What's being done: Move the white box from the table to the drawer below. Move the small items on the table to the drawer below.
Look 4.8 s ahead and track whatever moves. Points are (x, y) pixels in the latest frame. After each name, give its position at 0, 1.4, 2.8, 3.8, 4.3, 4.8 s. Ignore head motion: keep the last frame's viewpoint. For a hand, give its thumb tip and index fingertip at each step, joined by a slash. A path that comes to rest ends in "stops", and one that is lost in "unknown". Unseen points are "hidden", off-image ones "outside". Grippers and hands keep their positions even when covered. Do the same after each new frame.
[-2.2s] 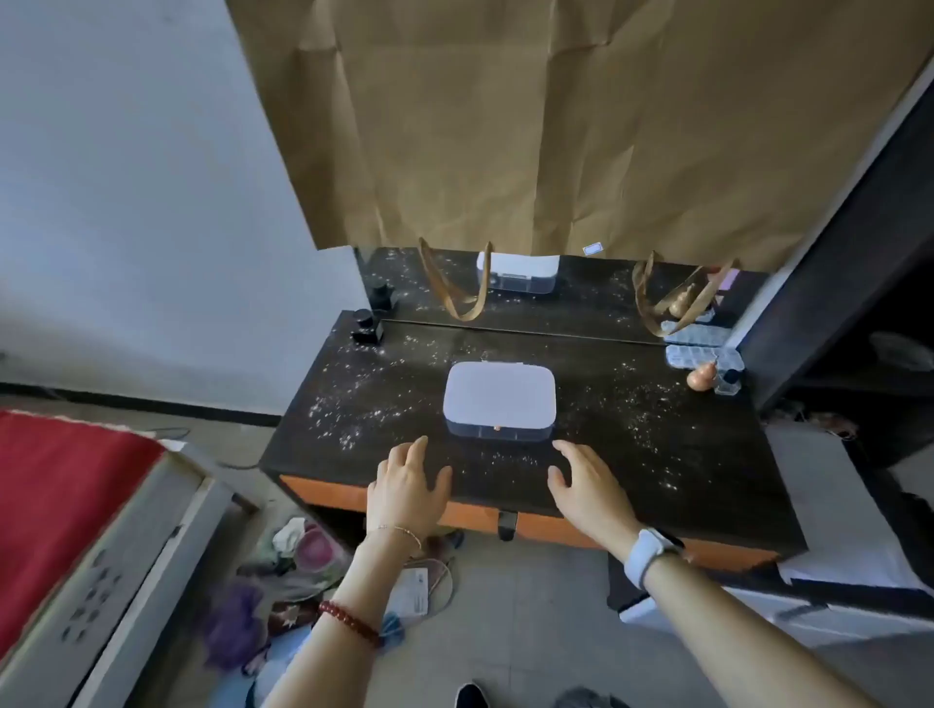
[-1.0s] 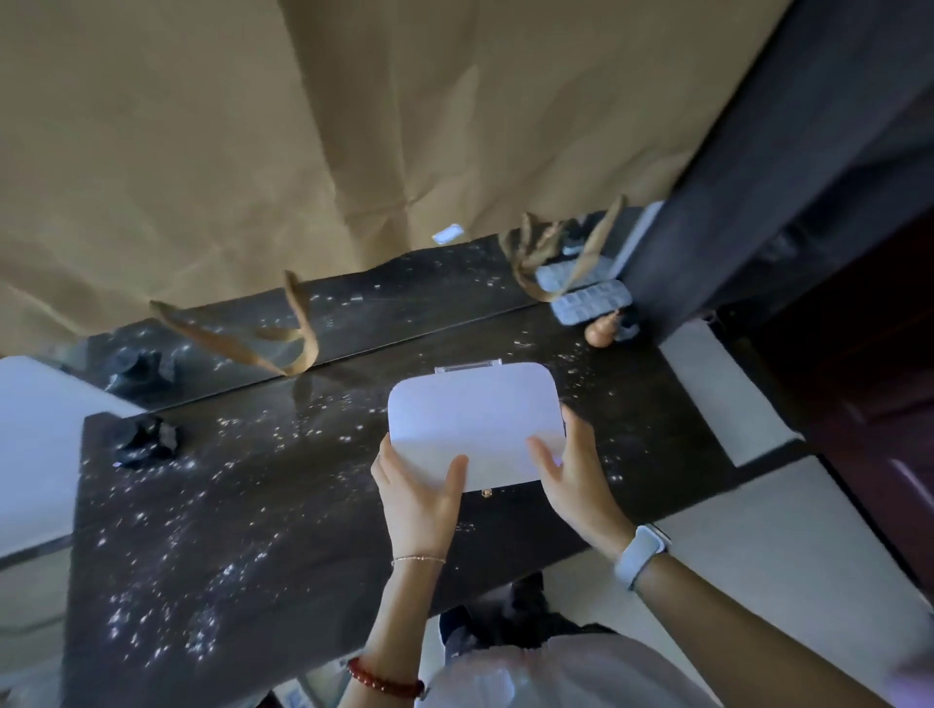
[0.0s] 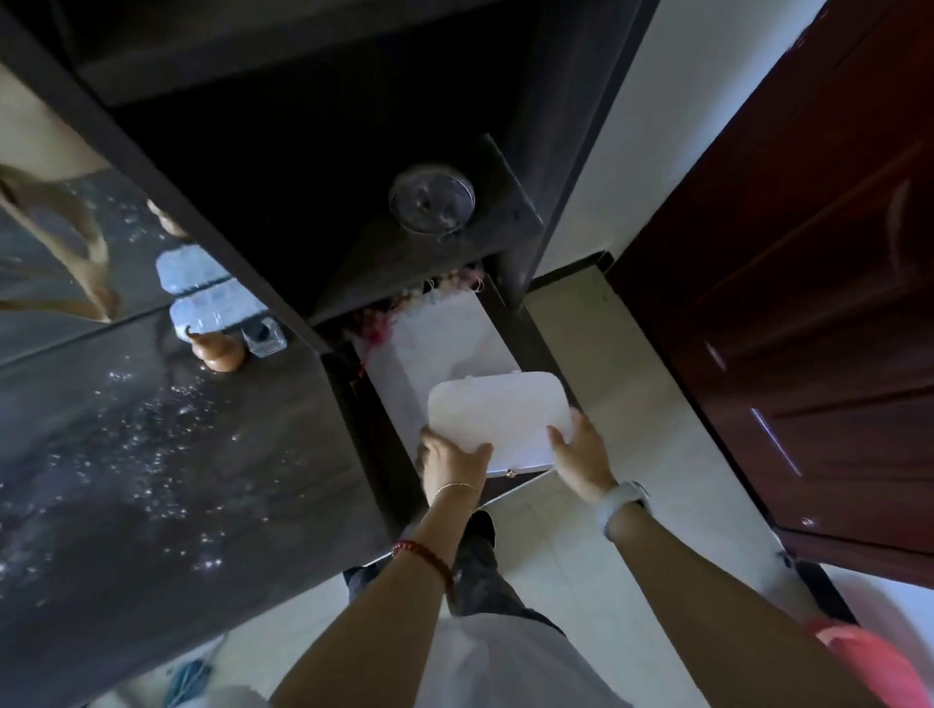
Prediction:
white lidded box: (499, 422) (485, 370) stops
small orange gourd: (217, 350) (217, 350) (293, 420) (474, 441) stops
small clear bottle with black cap: (263, 336) (263, 336) (401, 458) (522, 420) stops
left hand: (489, 445)/(435, 434) (153, 449)/(123, 395) (294, 429)/(295, 411) (474, 462)/(475, 452) (471, 481)/(452, 436) (219, 438)/(192, 400)
right hand: (543, 425)/(556, 417) (244, 371)/(239, 306) (379, 469)/(403, 436) (531, 429)/(515, 407) (532, 456)/(525, 426) (259, 430)/(244, 400)

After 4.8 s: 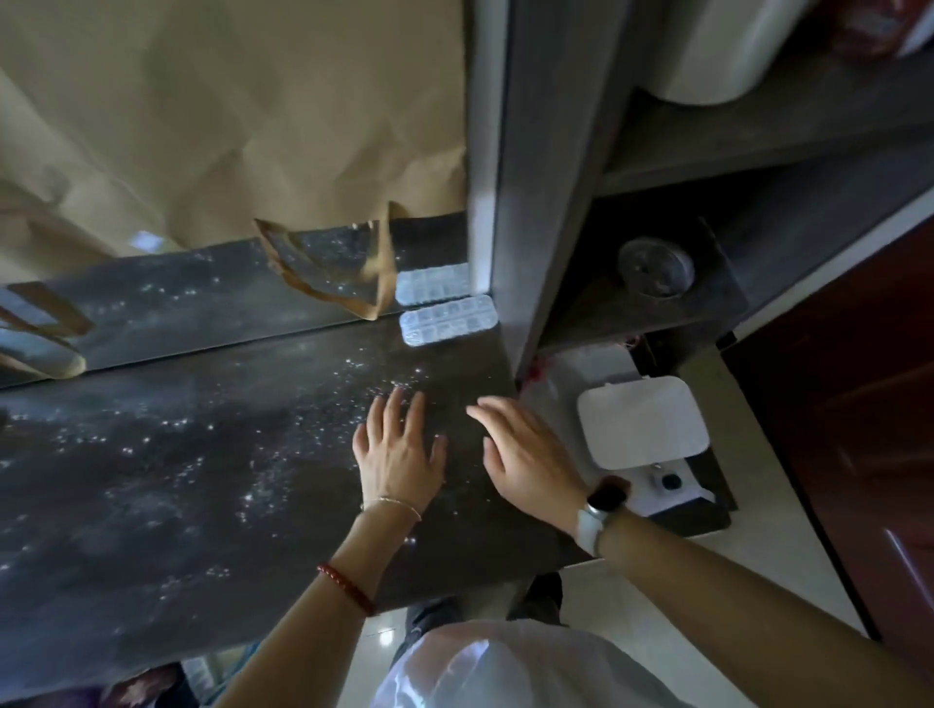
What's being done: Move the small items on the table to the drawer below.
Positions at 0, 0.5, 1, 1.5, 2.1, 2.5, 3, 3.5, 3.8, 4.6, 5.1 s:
clear plastic compartment case: (448, 320) (443, 332) (428, 365) (641, 499) (638, 536) (645, 526) stops
left hand: (442, 433)/(418, 396) (393, 415)/(362, 366) (394, 414)/(365, 368) (574, 508)/(554, 468) (608, 573)/(586, 514) (611, 583)/(590, 521) (623, 565)/(605, 516) (427, 593)/(415, 554) outside/(53, 707) outside outside
right hand: (490, 434)/(474, 406) (438, 356)/(428, 317) (426, 385)/(432, 347) (634, 516)/(636, 475) (644, 561)/(634, 526) (659, 598)/(635, 540) (660, 561)/(643, 524) (506, 552)/(490, 533) (197, 677)/(207, 647) outside outside

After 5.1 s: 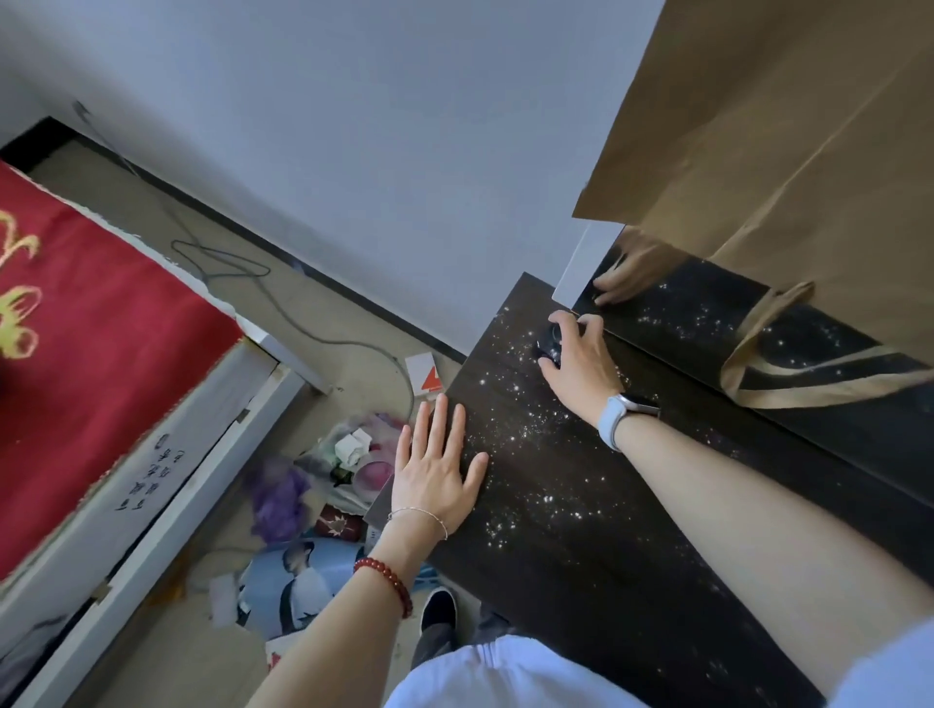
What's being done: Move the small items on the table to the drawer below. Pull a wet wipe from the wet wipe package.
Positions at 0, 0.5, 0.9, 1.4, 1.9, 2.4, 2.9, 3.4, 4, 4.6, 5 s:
black ink bottle: (552, 342) (594, 465) outside outside outside outside outside outside outside hidden hidden
left hand: (484, 447)/(456, 395) (485, 445)/(464, 402) (748, 701)/(747, 640) outside outside outside outside outside outside unknown
right hand: (545, 359)/(552, 319) (571, 477)/(605, 427) outside outside outside outside outside outside outside unknown

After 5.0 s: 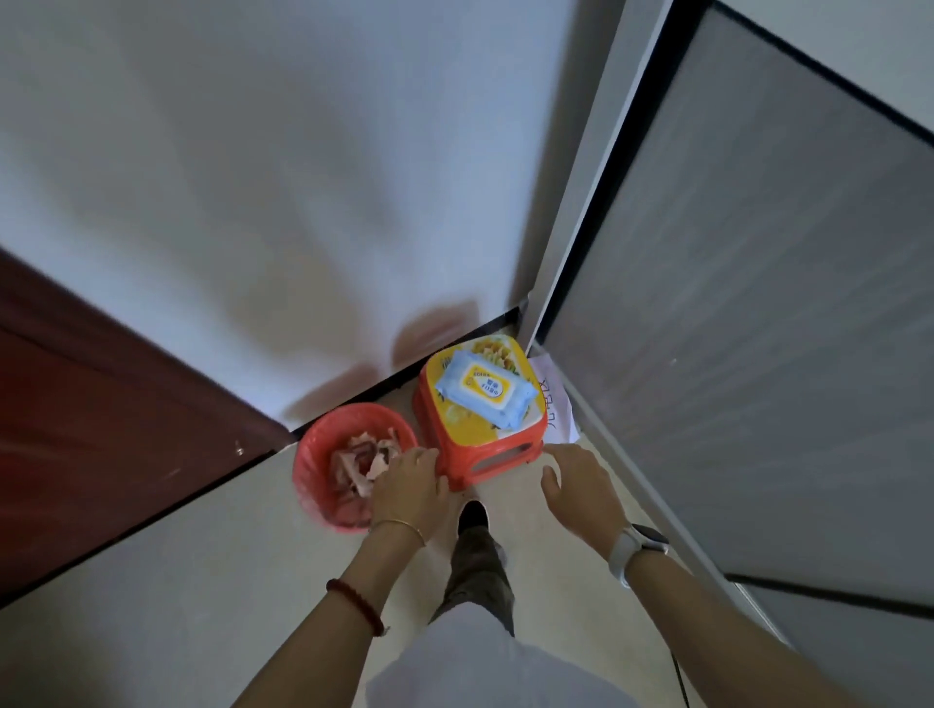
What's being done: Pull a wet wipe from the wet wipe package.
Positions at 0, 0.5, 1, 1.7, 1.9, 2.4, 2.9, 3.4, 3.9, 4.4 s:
left hand: (441, 473)/(437, 457) (458, 373)/(451, 355) (470, 405)/(456, 369) (473, 409)/(459, 372) (478, 406)/(458, 371) (485, 396)/(464, 371) (501, 388)/(479, 368) (498, 393)/(491, 403) (498, 394)/(495, 405) (455, 380)/(456, 385)
right hand: (547, 466)/(543, 440) (501, 383)/(499, 367) (476, 397)/(487, 373) (489, 405)/(493, 379) (489, 402)/(494, 380) (506, 348)/(512, 337) (512, 389)/(506, 369) stops

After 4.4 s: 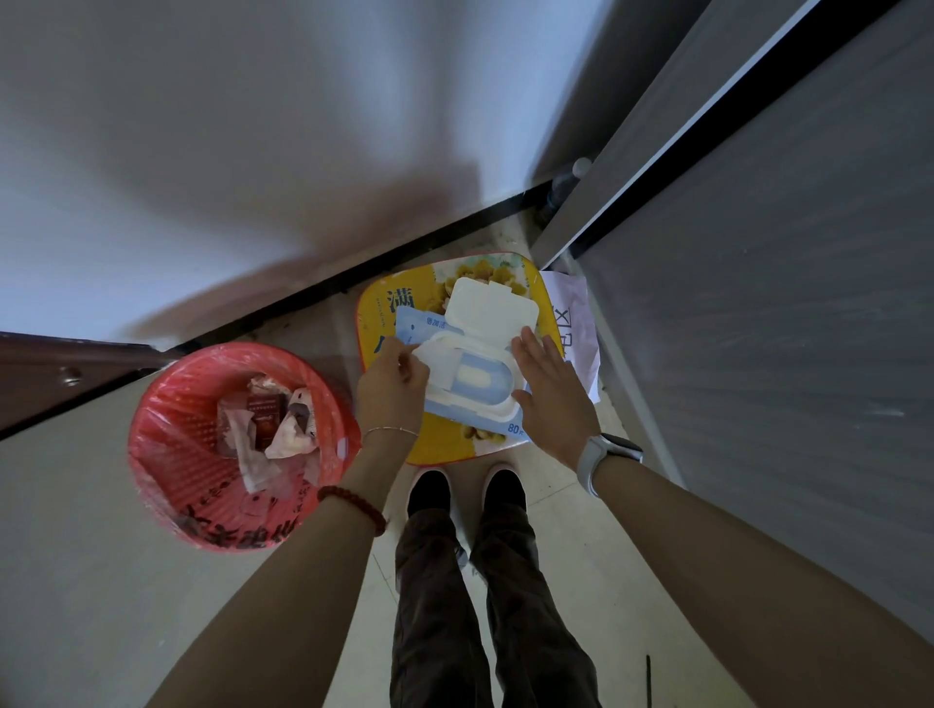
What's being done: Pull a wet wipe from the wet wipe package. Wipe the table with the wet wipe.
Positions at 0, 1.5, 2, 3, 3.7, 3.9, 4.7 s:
left hand: (406, 356)/(406, 364) (438, 374)/(432, 344) (437, 377)/(435, 345) unknown
right hand: (517, 382)/(517, 330) (496, 392)/(495, 387) (538, 313)/(529, 326) unknown

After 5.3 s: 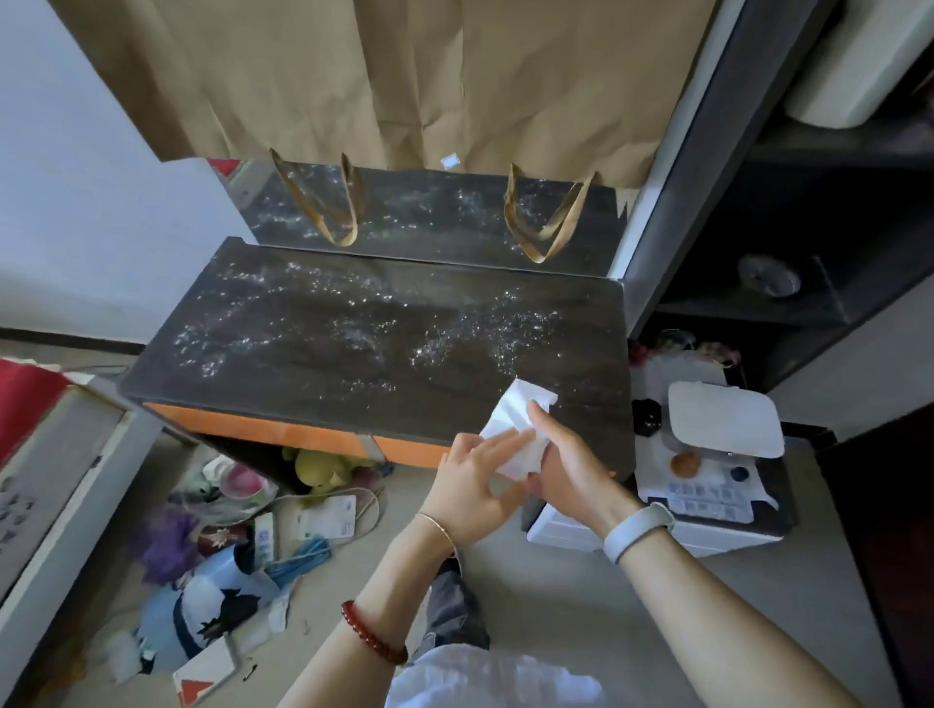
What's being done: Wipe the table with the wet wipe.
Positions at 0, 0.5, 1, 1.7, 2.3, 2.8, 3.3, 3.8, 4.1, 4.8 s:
white wet wipe: (518, 423) (625, 364) (556, 417) (584, 369) (580, 386) (593, 331) (590, 326) (534, 373) (587, 321) (597, 320)
left hand: (534, 479)/(530, 421) (480, 395)/(476, 363) (485, 415)/(475, 373) (486, 414)/(475, 370) (487, 417)/(475, 375) (482, 374)/(464, 330) (477, 376)/(457, 332) stops
right hand: (524, 401)/(492, 424) (615, 369)/(611, 391) (540, 415)/(542, 402) (584, 383)/(583, 355) (571, 407)/(572, 373) (574, 340)/(588, 332) (575, 338)/(585, 332) (547, 387)/(526, 367) (577, 333)/(583, 326) (602, 341)/(599, 329)

